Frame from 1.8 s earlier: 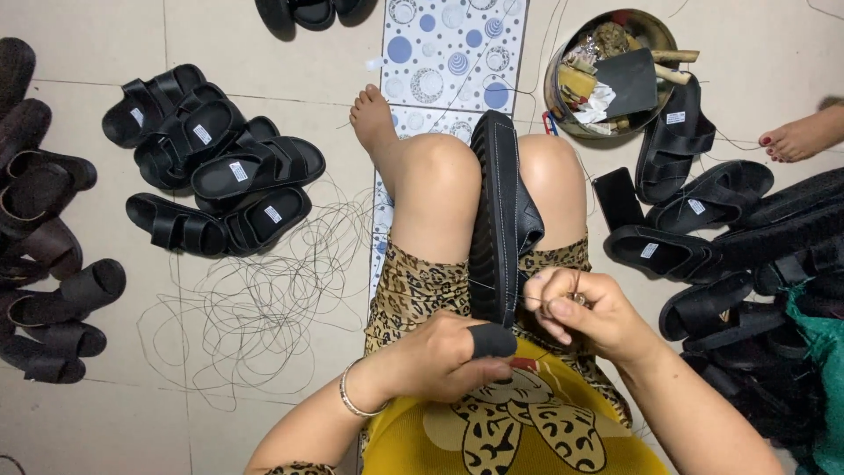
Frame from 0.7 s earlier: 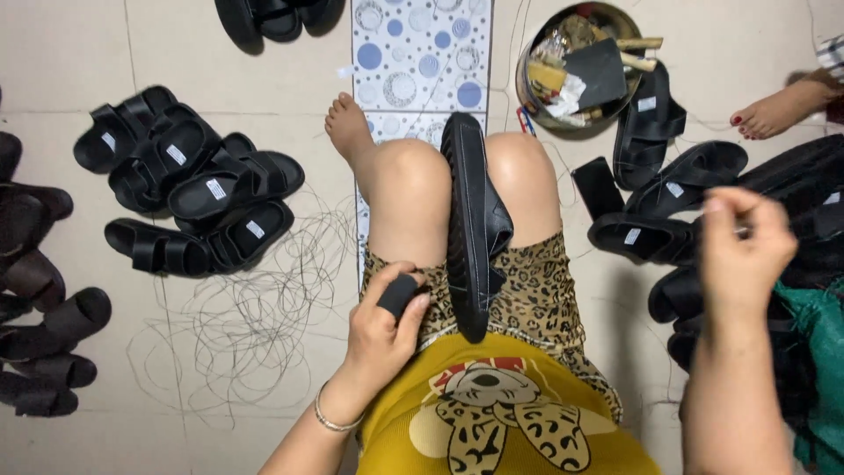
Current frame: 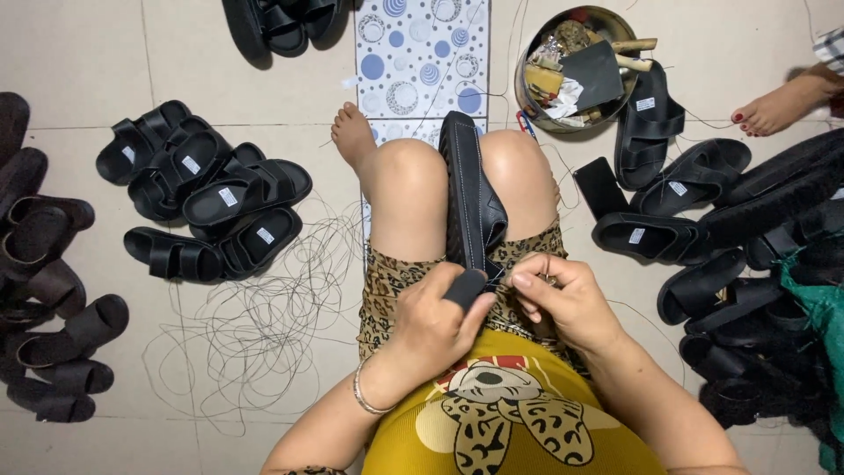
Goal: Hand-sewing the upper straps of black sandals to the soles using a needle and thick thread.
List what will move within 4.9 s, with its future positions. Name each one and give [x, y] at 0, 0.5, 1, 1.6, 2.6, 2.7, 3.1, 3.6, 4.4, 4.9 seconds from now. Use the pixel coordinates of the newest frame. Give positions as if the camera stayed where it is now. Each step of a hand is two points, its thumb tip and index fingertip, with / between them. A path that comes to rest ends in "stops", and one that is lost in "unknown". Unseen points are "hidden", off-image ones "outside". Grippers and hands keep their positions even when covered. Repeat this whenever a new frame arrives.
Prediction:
sewing needle awl: [517, 277] [505, 303] hidden hidden [493, 277] [486, 273] [495, 270] [590, 279] hidden hidden
thick sewing thread: [498, 277] [459, 284] [469, 309] [408, 251] [441, 270] [445, 272] [461, 281] [458, 276] [439, 263] [444, 301]
left hand: [489, 295]/[472, 293] [483, 348]/[475, 340] [437, 336]/[431, 356] [330, 170]/[354, 174] [475, 293]/[456, 225] [473, 291]/[449, 224] [431, 289]/[432, 281] [433, 268]/[427, 249] [412, 260]/[413, 240] [423, 310]/[377, 328]
right hand: [519, 280]/[511, 289] [489, 306]/[477, 292] [718, 198]/[726, 174] [516, 227]/[514, 278] [529, 306]/[492, 272] [521, 296]/[490, 268] [503, 277]/[491, 251] [582, 286]/[555, 247] [517, 324]/[514, 322] [841, 159]/[827, 154]

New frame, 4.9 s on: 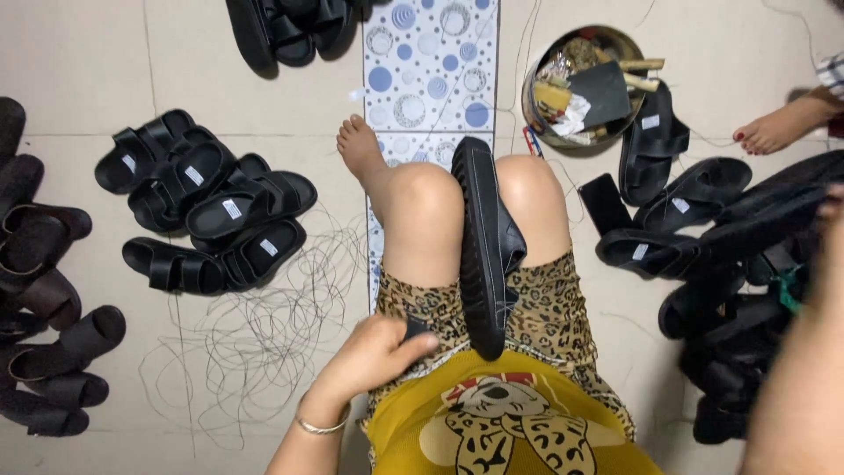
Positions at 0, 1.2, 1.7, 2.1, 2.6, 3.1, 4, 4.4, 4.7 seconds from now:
black sandal with white stitching: [485, 247] [485, 247] [484, 241] [483, 228] [488, 235] [492, 241] [493, 241] [494, 248] [491, 248]
sewing needle awl: hidden hidden [511, 299] [477, 291] [497, 294] [599, 280] [606, 260] [544, 296] [529, 311]
thick sewing thread: [451, 323] [422, 275] [545, 240] [545, 240] [481, 297] [464, 288] [435, 283] [498, 330] [486, 329]
left hand: [438, 341]/[391, 360] [374, 247]/[367, 231] [490, 329]/[473, 242] [493, 323]/[475, 239] [488, 314]/[488, 308] [448, 287]/[435, 275] [526, 337]/[504, 343] [510, 388]/[502, 391] [480, 362]/[478, 371]
right hand: [839, 191]/[825, 184] [552, 321]/[517, 287] [566, 322]/[510, 296] [494, 300]/[491, 281] [519, 309]/[503, 283] [558, 303]/[563, 266] [577, 263]/[579, 232] [516, 311]/[517, 321] [502, 317]/[482, 309]

